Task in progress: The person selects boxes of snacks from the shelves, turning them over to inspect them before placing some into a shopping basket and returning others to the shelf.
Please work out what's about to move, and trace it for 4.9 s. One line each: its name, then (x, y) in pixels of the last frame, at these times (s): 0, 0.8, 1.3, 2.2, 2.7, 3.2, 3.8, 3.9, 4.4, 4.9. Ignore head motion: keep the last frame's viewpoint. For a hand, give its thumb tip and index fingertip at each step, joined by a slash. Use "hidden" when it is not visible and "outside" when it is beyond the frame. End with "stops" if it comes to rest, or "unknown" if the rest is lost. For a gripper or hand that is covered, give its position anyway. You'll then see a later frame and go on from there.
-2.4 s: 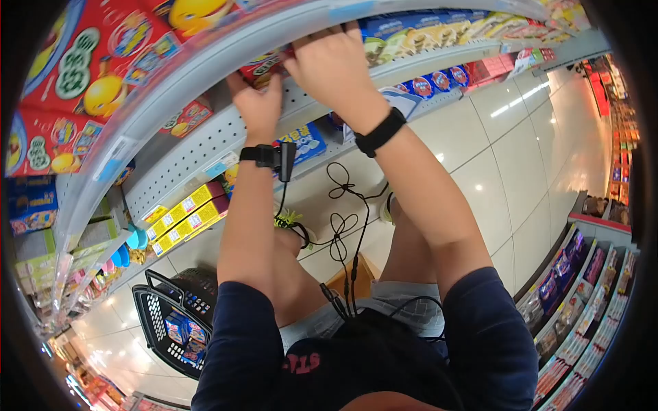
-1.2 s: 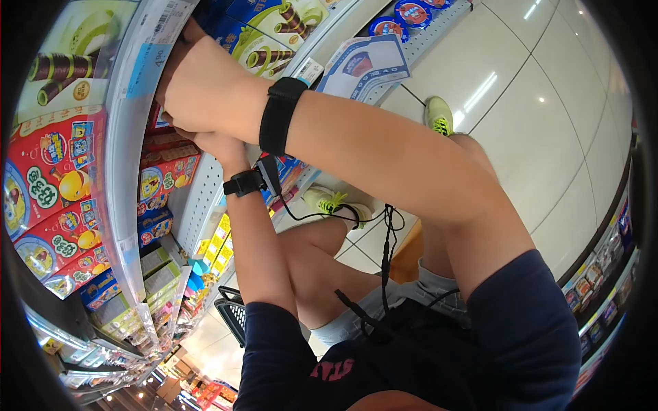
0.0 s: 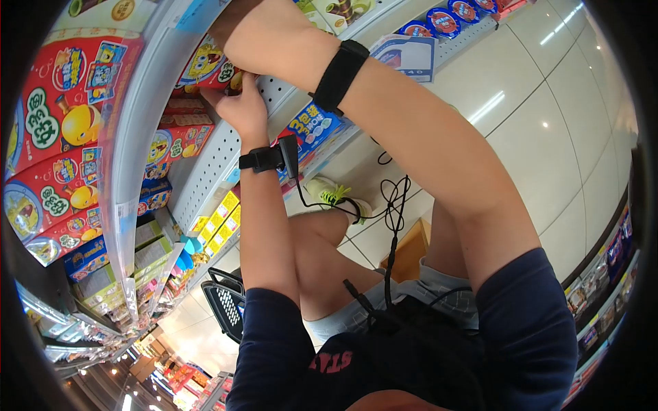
red cartoon snack box: (209, 68) (211, 70) (210, 88) hidden hidden hidden hidden hidden hidden hidden
left hand: (250, 68)/(204, 76) (252, 68)/(211, 70) (244, 70)/(196, 75) (200, 318)/(200, 312) (203, 333)/(204, 331) (220, 349)/(222, 347) (236, 367)/(240, 365) (235, 372)/(238, 369) (242, 375)/(242, 368) (241, 377)/(241, 370)
right hand: (222, 32)/(211, 8) (228, 40)/(221, 15) (200, 87)/(194, 58) (195, 327)/(194, 320) (209, 317)/(212, 311) (211, 338)/(215, 335) (215, 348)/(218, 344) (205, 356)/(209, 352) (253, 310)/(252, 298) (264, 290)/(246, 284)

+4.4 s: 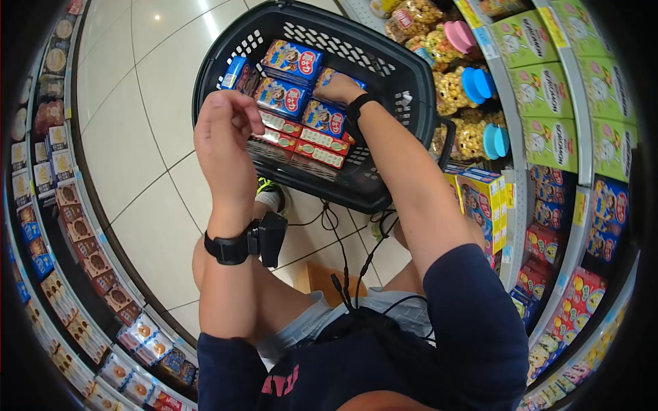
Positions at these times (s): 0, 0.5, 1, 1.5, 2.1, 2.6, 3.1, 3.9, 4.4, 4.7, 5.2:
stack of blue snack boxes: (337, 84) (334, 95) (329, 96) (338, 95) (366, 79) (480, 210) (469, 186) (434, 163) (606, 280) (601, 247) (602, 227)
left hand: (215, 94)/(248, 101) (208, 88)/(244, 95) (212, 99)/(238, 101) (263, 95)/(281, 102) (342, 77)/(341, 70) (477, 275)/(480, 204) (476, 242)/(471, 194) (429, 167)/(435, 139) (446, 179)/(456, 173) (458, 196)/(464, 194) (454, 202)/(460, 198)
right hand: (312, 97)/(327, 97) (328, 119)/(340, 86) (318, 125)/(334, 90) (318, 125)/(345, 100) (373, 128)/(408, 93) (508, 247)/(506, 203) (515, 193)/(494, 169) (461, 216)/(493, 162) unknown

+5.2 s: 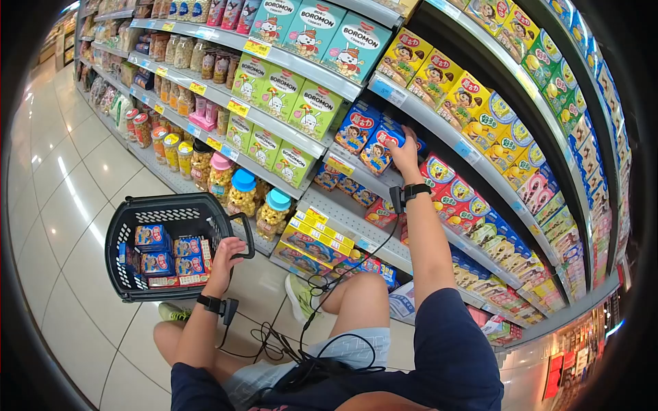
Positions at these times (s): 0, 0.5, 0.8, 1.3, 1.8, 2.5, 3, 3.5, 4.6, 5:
left hand: (223, 241)/(238, 240) (230, 244)/(245, 243) (234, 244)/(247, 244) (236, 244)/(250, 245) (233, 246)/(246, 247) (237, 250)/(246, 250) (242, 252)/(250, 252) (242, 251)/(249, 251) (158, 243)/(160, 242) (158, 238)/(159, 237)
right hand: (387, 142)/(405, 125) (384, 157)/(395, 149) (382, 155)/(392, 149) (375, 152)/(395, 147) (370, 137)/(397, 116) (372, 147)/(394, 121) (339, 148)/(339, 141) (339, 143)/(345, 141) (152, 230)/(157, 238) (145, 236)/(150, 237)

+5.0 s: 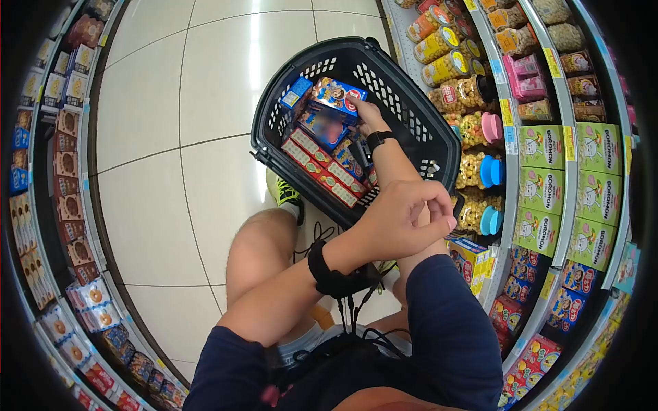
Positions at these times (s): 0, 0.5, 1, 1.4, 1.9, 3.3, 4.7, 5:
stack of blue snack boxes: (338, 98) (499, 223) (496, 353) (556, 372) (563, 342) (556, 336) hidden (555, 332)
left hand: (449, 221)/(449, 216) (461, 186)/(440, 142) (477, 330)/(484, 299) (475, 321)/(481, 292) (476, 322)/(483, 295) (465, 323)/(478, 302) (442, 318)/(440, 312) (437, 310)/(431, 307)
right hand: (347, 95)/(348, 98) (488, 226)/(521, 191) (489, 368)/(522, 346) (550, 366)/(570, 362) (562, 337)/(578, 335) (564, 321)/(582, 332) (492, 234)/(493, 228) (371, 150)/(373, 152)

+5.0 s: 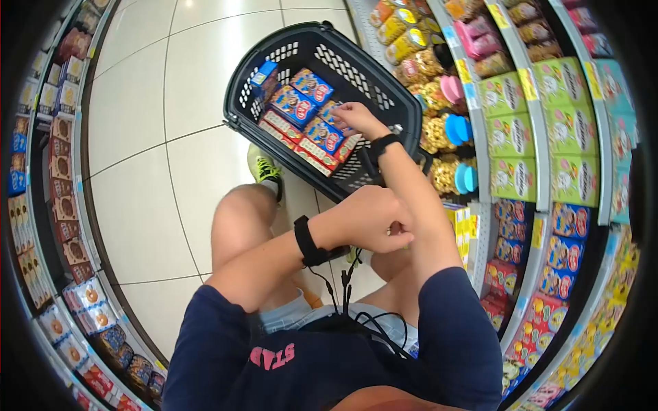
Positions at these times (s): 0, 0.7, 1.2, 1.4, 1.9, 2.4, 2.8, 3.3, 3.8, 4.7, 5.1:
blue snack box: (293, 105) (290, 99) (288, 96) (301, 86) (465, 204) (480, 290) (454, 232) (455, 240) (453, 242) (579, 234) (571, 217)
blue snack box: hidden (290, 107) (288, 105) (302, 96) (450, 178) (477, 265) (572, 262) (564, 250) (563, 254) stops
left hand: (403, 236)/(397, 234) (396, 177)/(386, 176) (397, 179)/(389, 177) (406, 170)/(400, 167) (434, 200)/(441, 166) (437, 289)/(451, 261) (437, 248)/(442, 224) (438, 256)/(446, 233) (437, 259)/(445, 233) (447, 243)/(458, 226) (447, 254)/(457, 233)
right hand: (330, 110)/(335, 114) (299, 96)/(300, 100) (297, 92)/(298, 98) (310, 85)/(313, 89) (475, 215)/(493, 176) (504, 307)/(517, 287) (581, 275)/(591, 270) (571, 263)/(584, 256) (564, 261)/(575, 249) (585, 244)/(598, 234) (577, 231)/(592, 222)

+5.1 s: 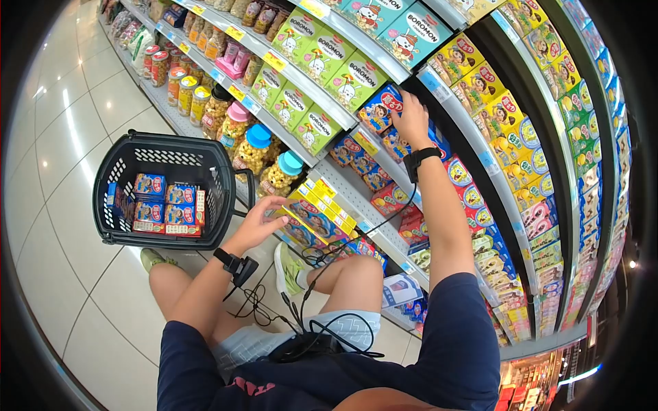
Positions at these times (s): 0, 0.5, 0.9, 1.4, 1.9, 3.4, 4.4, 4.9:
blue snack box: (150, 186) (150, 186) (150, 186) (150, 186) (146, 185) (441, 160) (432, 160) (424, 168)
left hand: (286, 220)/(285, 201) (288, 223)/(289, 205) (273, 217)/(272, 210) (210, 209)/(210, 205) (177, 202)/(175, 198) (271, 229)/(270, 230) (249, 233)/(249, 234) (257, 231)/(256, 231)
right hand: (395, 110)/(402, 91) (395, 115)/(402, 92) (338, 110)/(361, 85) (169, 173)/(173, 179) (147, 184)/(156, 190) (447, 161)/(457, 149) (439, 164)/(458, 155) (401, 158)/(415, 140)

